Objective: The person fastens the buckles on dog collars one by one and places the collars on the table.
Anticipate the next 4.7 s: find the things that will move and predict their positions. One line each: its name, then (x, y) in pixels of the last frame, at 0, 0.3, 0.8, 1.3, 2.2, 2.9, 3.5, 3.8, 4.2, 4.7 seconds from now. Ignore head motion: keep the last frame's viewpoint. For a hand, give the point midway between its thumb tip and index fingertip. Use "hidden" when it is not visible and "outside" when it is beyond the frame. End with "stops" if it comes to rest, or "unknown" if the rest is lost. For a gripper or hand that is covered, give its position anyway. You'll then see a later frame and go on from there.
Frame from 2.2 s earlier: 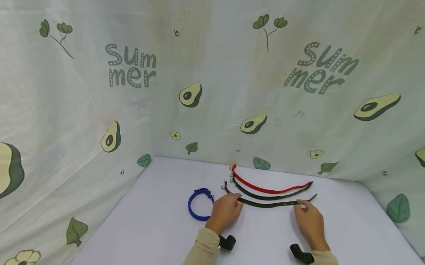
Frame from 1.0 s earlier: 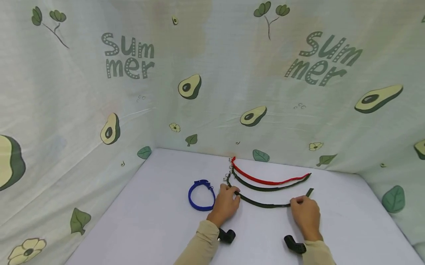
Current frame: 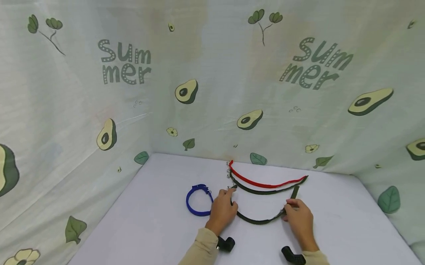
dark green dog collar: (260, 222) (257, 230) (257, 236) (257, 244) (255, 248) (254, 249) (249, 252) (240, 251) (234, 250) (231, 247)
left hand: (237, 199) (237, 201) (237, 202) (238, 204) (239, 204) (245, 204) (246, 205) (246, 203) (245, 208) (251, 213)
right hand: (290, 206) (284, 207) (283, 204) (279, 205) (267, 208) (263, 208) (260, 211) (257, 213) (255, 213) (251, 214)

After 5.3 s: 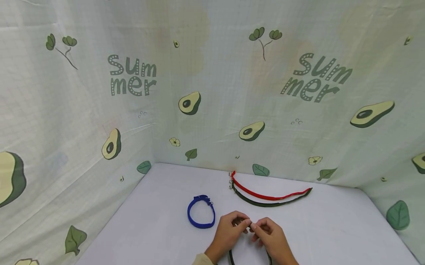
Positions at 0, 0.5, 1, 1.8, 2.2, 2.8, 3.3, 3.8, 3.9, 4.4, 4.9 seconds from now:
dark green dog collar: (232, 260) (232, 259) (233, 259) (237, 261) outside (252, 251) (252, 246) (251, 244) stops
left hand: (252, 223) (249, 219) (244, 215) (246, 215) (251, 217) (254, 212) (254, 209) (253, 206) stops
right hand: (256, 230) (255, 229) (256, 228) (257, 227) (261, 223) (265, 212) (262, 204) (263, 203) (264, 203) (265, 202) (262, 206)

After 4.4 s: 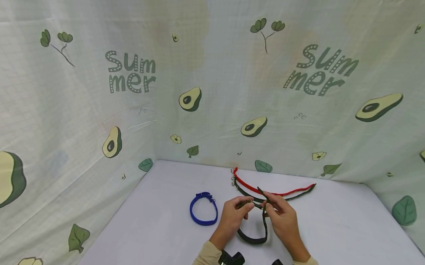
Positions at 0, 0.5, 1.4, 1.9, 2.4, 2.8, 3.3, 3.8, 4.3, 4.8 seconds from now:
dark green dog collar: (252, 241) (250, 242) (250, 248) (253, 251) (253, 248) (254, 246) (254, 246) (252, 245) (253, 242) (256, 245)
right hand: (268, 200) (265, 204) (261, 207) (256, 207) (257, 211) (259, 209) (263, 206) (264, 204) (265, 201) (269, 200)

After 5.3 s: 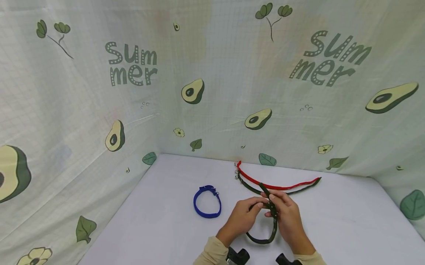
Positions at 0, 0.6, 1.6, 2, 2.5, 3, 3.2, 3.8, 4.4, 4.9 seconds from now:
left hand: (269, 204) (266, 203) (259, 200) (259, 203) (262, 204) (260, 203) (259, 200) (256, 198) (255, 200) (256, 202)
right hand: (272, 195) (272, 198) (263, 203) (264, 202) (264, 201) (263, 202) (263, 201) (266, 199) (265, 202) (265, 203)

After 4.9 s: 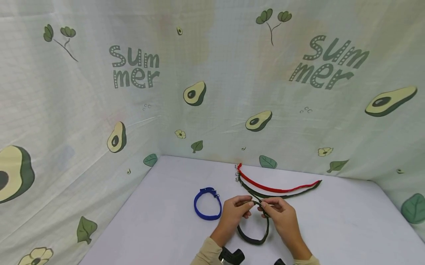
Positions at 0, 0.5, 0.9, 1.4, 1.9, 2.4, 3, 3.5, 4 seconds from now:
left hand: (256, 203) (255, 206) (256, 207) (257, 206) (256, 205) (256, 205) (256, 204) (252, 202) (246, 199)

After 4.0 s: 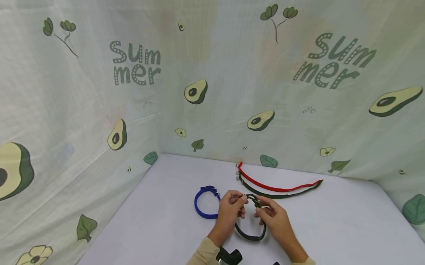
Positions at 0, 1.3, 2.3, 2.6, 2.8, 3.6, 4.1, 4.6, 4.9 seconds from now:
dark green dog collar: (250, 238) (251, 235) (242, 224) (242, 223) (241, 223) (241, 226) (242, 229) stops
left hand: (247, 199) (245, 201) (232, 198) (231, 199) (230, 200) (230, 204) (231, 202) (239, 201) (243, 199)
right hand: (258, 206) (262, 204) (260, 212) (260, 212) (259, 214) (259, 215) (263, 215) (290, 206) (304, 203)

